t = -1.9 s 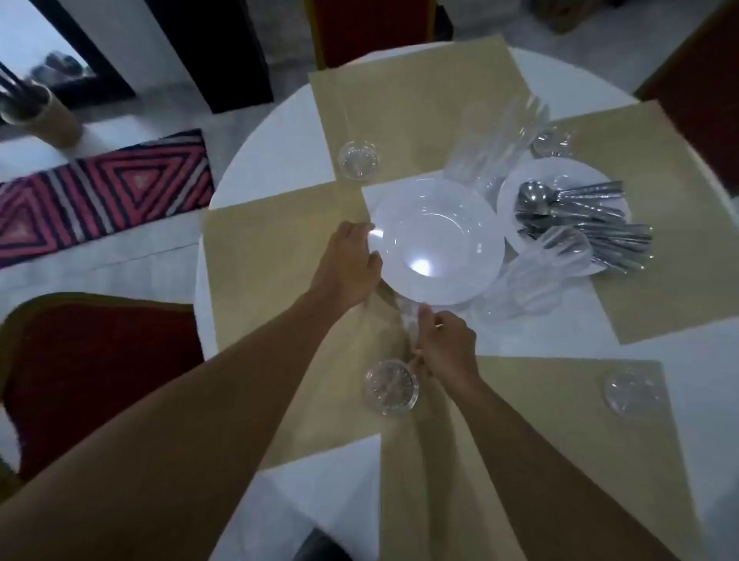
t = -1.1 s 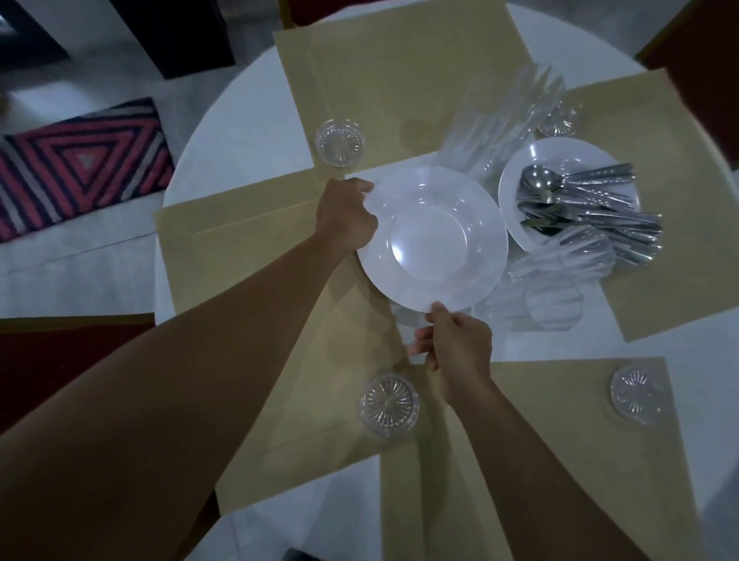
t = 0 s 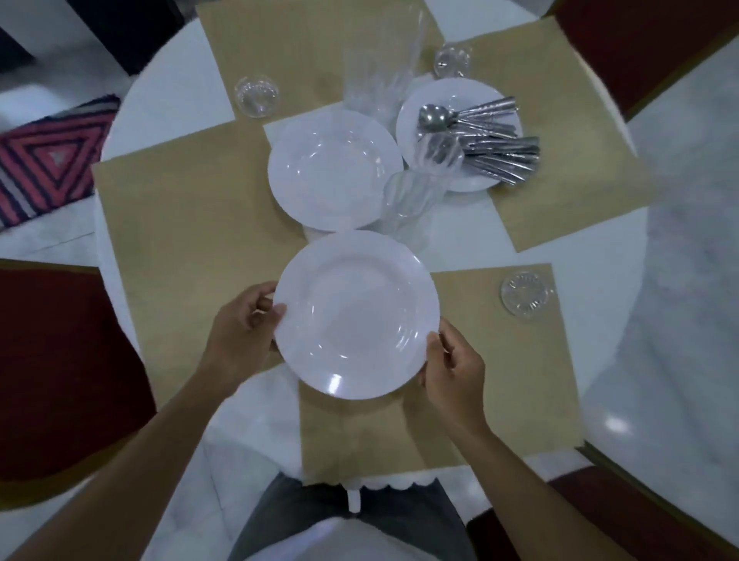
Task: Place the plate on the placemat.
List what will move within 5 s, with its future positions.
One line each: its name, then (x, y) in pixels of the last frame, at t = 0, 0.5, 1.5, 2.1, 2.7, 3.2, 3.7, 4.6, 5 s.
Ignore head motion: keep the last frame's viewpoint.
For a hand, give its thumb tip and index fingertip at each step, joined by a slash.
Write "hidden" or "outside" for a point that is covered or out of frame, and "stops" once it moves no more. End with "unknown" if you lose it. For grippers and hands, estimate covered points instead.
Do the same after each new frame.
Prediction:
white plate: (357, 315) (454, 360) (459, 366) stops
metal fork: hidden hidden hidden (486, 165) (484, 185) (490, 247) (408, 318) (281, 385) (274, 379)
metal table knife: hidden hidden hidden hidden (501, 167) (493, 195) (490, 326) (335, 399) (333, 392)
left hand: (276, 302)/(283, 283) (383, 358)/(391, 344) (449, 298)/(456, 281) (523, 193)/(527, 192) (505, 207)/(507, 213) (494, 286)/(488, 279) (399, 373)/(395, 361) (278, 438)/(278, 427) (272, 426)/(270, 416)
right hand: (432, 334)/(418, 315) (528, 371)/(521, 358) (551, 325)/(549, 308) (559, 209)/(550, 196) (522, 171)/(532, 173) (530, 225)/(539, 219) (462, 393)/(464, 359) (330, 432)/(329, 431) (329, 424)/(330, 413)

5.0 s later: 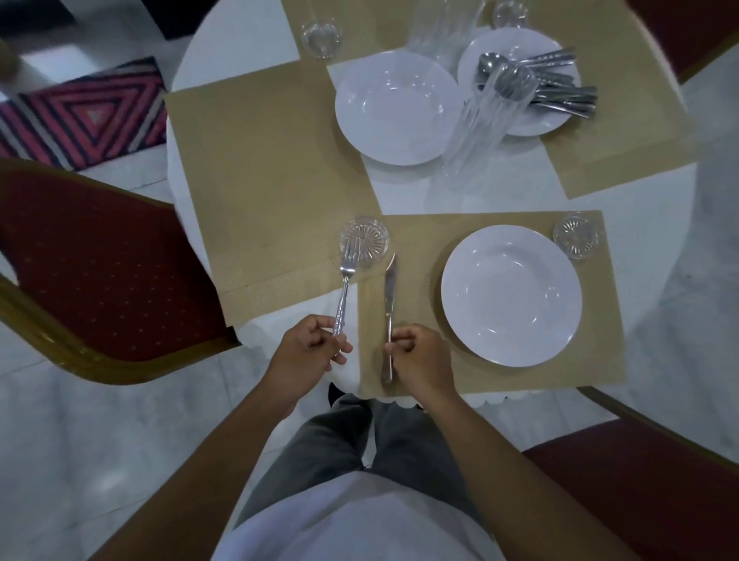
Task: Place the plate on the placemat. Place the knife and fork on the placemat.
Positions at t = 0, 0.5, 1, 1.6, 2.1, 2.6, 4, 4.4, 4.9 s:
metal fork: (344, 291) (350, 295) (361, 296) (414, 308) (405, 317) (406, 317) hidden hidden hidden
metal table knife: (389, 318) (390, 318) (388, 316) (375, 306) stops
metal spoon: hidden hidden hidden hidden hidden hidden (556, 38) (528, 54) (514, 60)
left hand: (342, 334)/(339, 325) (348, 337)/(345, 328) (363, 340)/(358, 329) (370, 332)/(373, 315) (372, 354)/(368, 305) (372, 354)/(369, 304) (514, 197)/(524, 160) (515, 201)/(522, 164) (508, 204)/(520, 166)
right hand: (388, 343)/(389, 334) (393, 341)/(392, 338) (398, 327)/(394, 339) (411, 311)/(412, 305) (410, 319)/(406, 318) (407, 319)/(407, 332) (581, 101)/(572, 106) (543, 67)/(536, 54) (536, 54)/(524, 55)

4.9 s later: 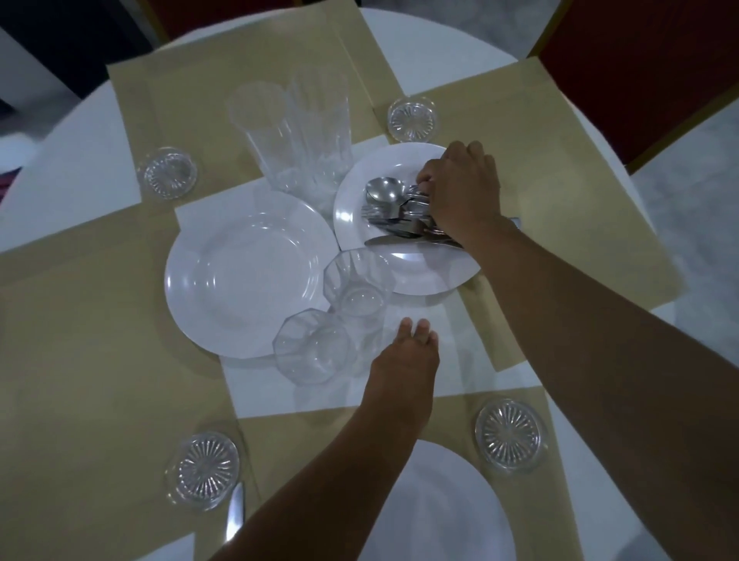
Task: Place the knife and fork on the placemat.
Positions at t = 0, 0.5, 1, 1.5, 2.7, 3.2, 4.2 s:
metal spoon: (406, 190) (425, 170) (463, 303) (347, 559) (303, 553) outside outside
left hand: (417, 376)/(431, 320) (421, 372)/(434, 319) (427, 379)/(437, 347) outside/(237, 556) outside (246, 547)/(271, 505) (311, 442)/(336, 396)
right hand: (436, 178)/(423, 177) (453, 178)/(441, 177) (466, 325)/(460, 324) outside outside outside (348, 335)/(377, 256)

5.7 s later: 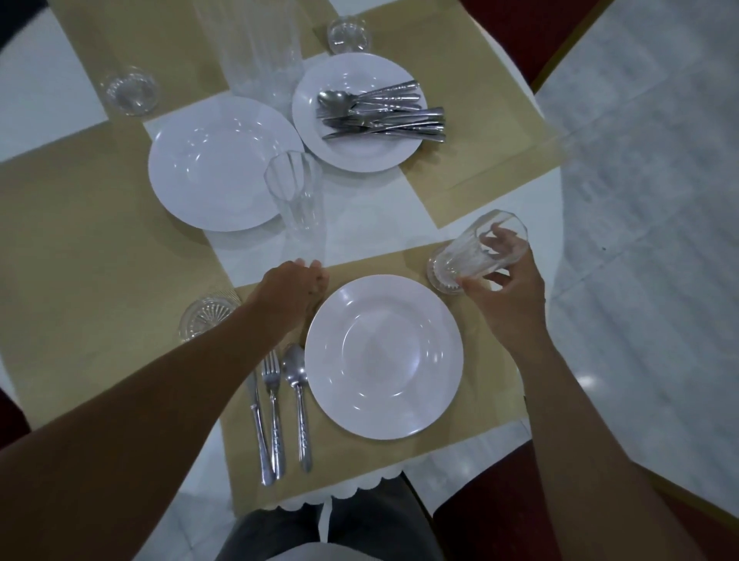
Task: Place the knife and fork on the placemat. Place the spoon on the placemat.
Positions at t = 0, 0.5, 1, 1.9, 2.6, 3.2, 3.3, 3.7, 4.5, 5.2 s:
white plate: (383, 356) (383, 356) (383, 356) (383, 356) (383, 356) (383, 356) (400, 315) (402, 315) (411, 316) (411, 316)
tall clear glass: (476, 252) (468, 198) stops
tan placemat: (364, 370) (364, 370) (371, 371) (382, 342) (383, 334) stops
left hand: (307, 286)/(317, 260) (316, 277)/(320, 288) (371, 259)/(373, 240) (366, 224)/(364, 219) (363, 222)/(363, 214) (345, 258)/(355, 239) (332, 277)/(339, 252) (324, 303)/(325, 278) (274, 363)/(278, 342) (296, 432)/(264, 390)
right hand: (457, 276)/(492, 230) (491, 294)/(507, 272) (489, 281)/(487, 278) (481, 234)/(481, 231) (482, 224)/(481, 225) (486, 270)/(484, 262) (472, 301)/(475, 291) (460, 337)/(479, 313) (404, 357)/(403, 343) (299, 401)/(303, 383)

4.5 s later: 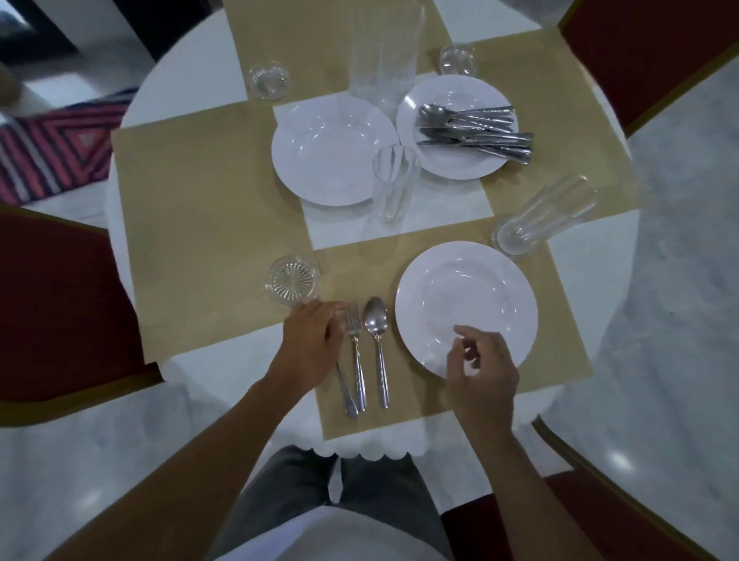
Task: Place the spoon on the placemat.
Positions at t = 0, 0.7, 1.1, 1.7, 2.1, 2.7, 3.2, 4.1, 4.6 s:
metal table knife: (344, 384) (344, 384) (344, 384) (344, 384) (344, 384) (326, 346) stops
left hand: (338, 321)/(344, 306) (343, 386)/(323, 344) (342, 381)/(325, 334) (322, 383)/(311, 336) (323, 383)/(313, 334) (320, 387)/(313, 332) stops
right hand: (456, 341)/(457, 329) (351, 360)/(356, 347) (351, 362)/(356, 347) (376, 376)/(382, 367) (382, 371)/(386, 361) (321, 381)/(337, 357) (317, 379)/(334, 360) (378, 366)/(374, 362) (388, 383)/(392, 370)

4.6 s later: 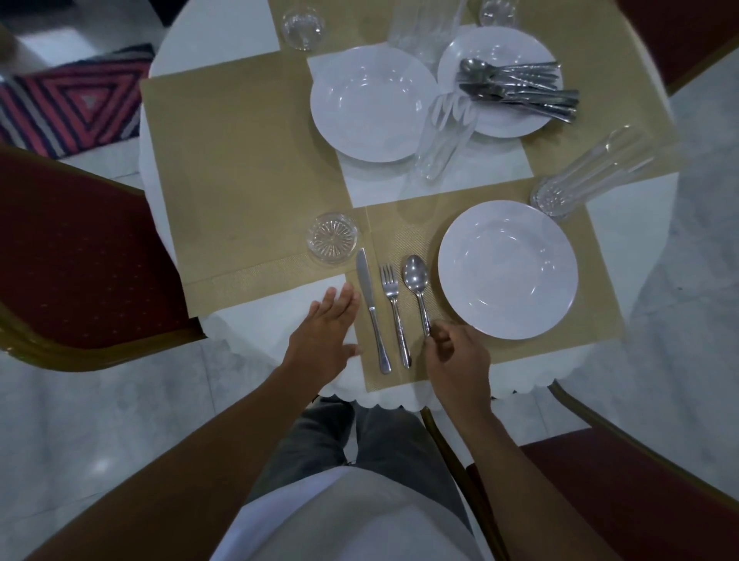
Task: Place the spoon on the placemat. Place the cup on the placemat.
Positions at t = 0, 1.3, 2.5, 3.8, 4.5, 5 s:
left hand: (362, 342)/(355, 288) (346, 320)/(347, 281) (207, 252)/(217, 226) (118, 106)/(150, 93) (195, 59)/(232, 55) (239, 52)/(277, 55)
right hand: (431, 337)/(433, 325) (379, 313)/(378, 306) (230, 271)/(236, 235) (162, 152)/(194, 133) (207, 101)/(239, 92) (226, 110)/(266, 117)

